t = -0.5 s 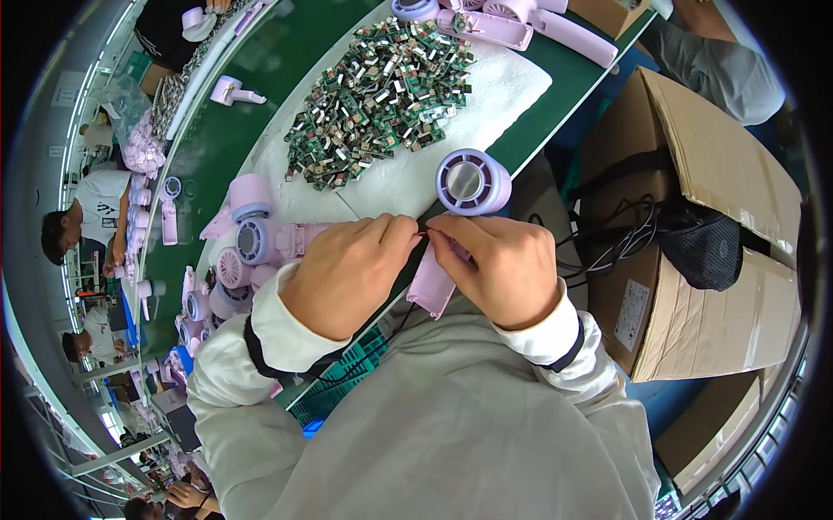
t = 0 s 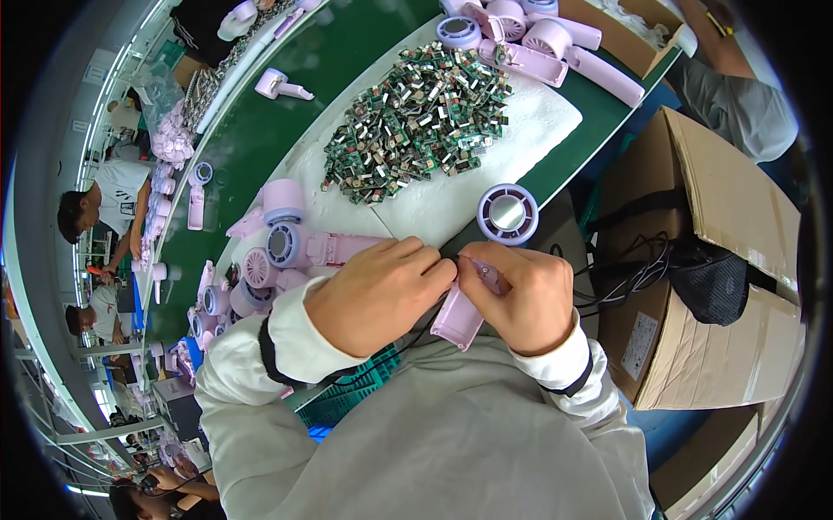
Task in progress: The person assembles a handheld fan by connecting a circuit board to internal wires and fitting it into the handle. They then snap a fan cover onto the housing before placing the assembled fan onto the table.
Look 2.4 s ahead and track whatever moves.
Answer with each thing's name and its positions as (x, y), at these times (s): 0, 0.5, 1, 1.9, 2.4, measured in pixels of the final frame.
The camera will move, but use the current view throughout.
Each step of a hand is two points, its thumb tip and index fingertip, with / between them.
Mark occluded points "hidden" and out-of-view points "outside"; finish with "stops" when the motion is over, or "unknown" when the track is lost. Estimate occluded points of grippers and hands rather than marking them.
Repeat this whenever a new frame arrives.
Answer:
small green circuit board: hidden hidden (437, 276) (440, 298) (443, 303)
left hand: (434, 282)/(433, 269) (379, 170)/(371, 156) (425, 289)/(437, 262) (423, 315)/(441, 285) (430, 320)/(448, 299)
right hand: (469, 268)/(473, 257) (473, 272)/(476, 262) (462, 288)/(462, 279) (468, 306)/(466, 289) (472, 306)/(469, 289)

